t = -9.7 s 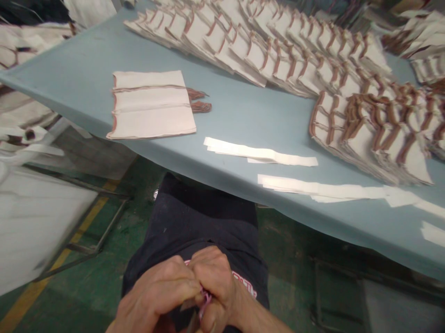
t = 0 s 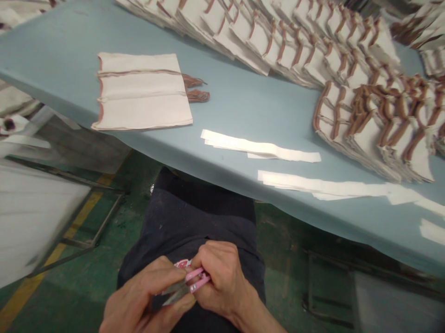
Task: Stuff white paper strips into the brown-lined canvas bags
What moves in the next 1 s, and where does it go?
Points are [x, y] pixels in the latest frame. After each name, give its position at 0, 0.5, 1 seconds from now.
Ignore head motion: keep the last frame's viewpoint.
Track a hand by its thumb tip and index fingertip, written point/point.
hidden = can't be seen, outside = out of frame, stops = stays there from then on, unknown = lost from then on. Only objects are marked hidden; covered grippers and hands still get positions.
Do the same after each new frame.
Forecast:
pink thread snips: [190, 283] [192, 285] [195, 273]
left hand: [185, 288]/[188, 282] [191, 283]/[193, 281] [183, 252]/[182, 283]
right hand: [186, 269]/[192, 281] [182, 271]/[196, 287] [184, 295]/[202, 324]

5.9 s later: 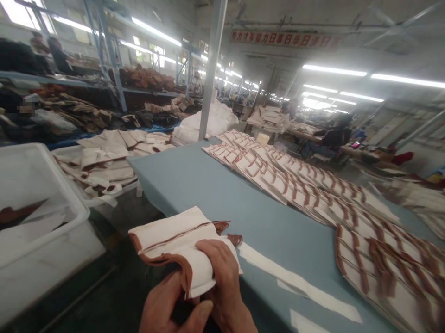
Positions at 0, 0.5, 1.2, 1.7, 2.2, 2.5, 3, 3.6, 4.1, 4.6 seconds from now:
brown-lined canvas bag: [184, 246] [202, 293] outside outside outside outside outside outside outside outside

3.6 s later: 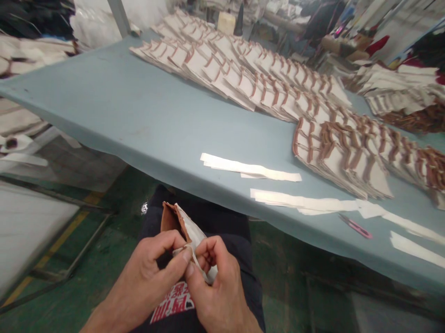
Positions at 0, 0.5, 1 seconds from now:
brown-lined canvas bag: [188, 241] [178, 246] [189, 239]
left hand: [188, 247]/[180, 272] [180, 235]/[178, 256] [198, 236]/[191, 268]
right hand: [187, 258]/[194, 262] [180, 261]/[191, 263] [188, 252]/[204, 263]

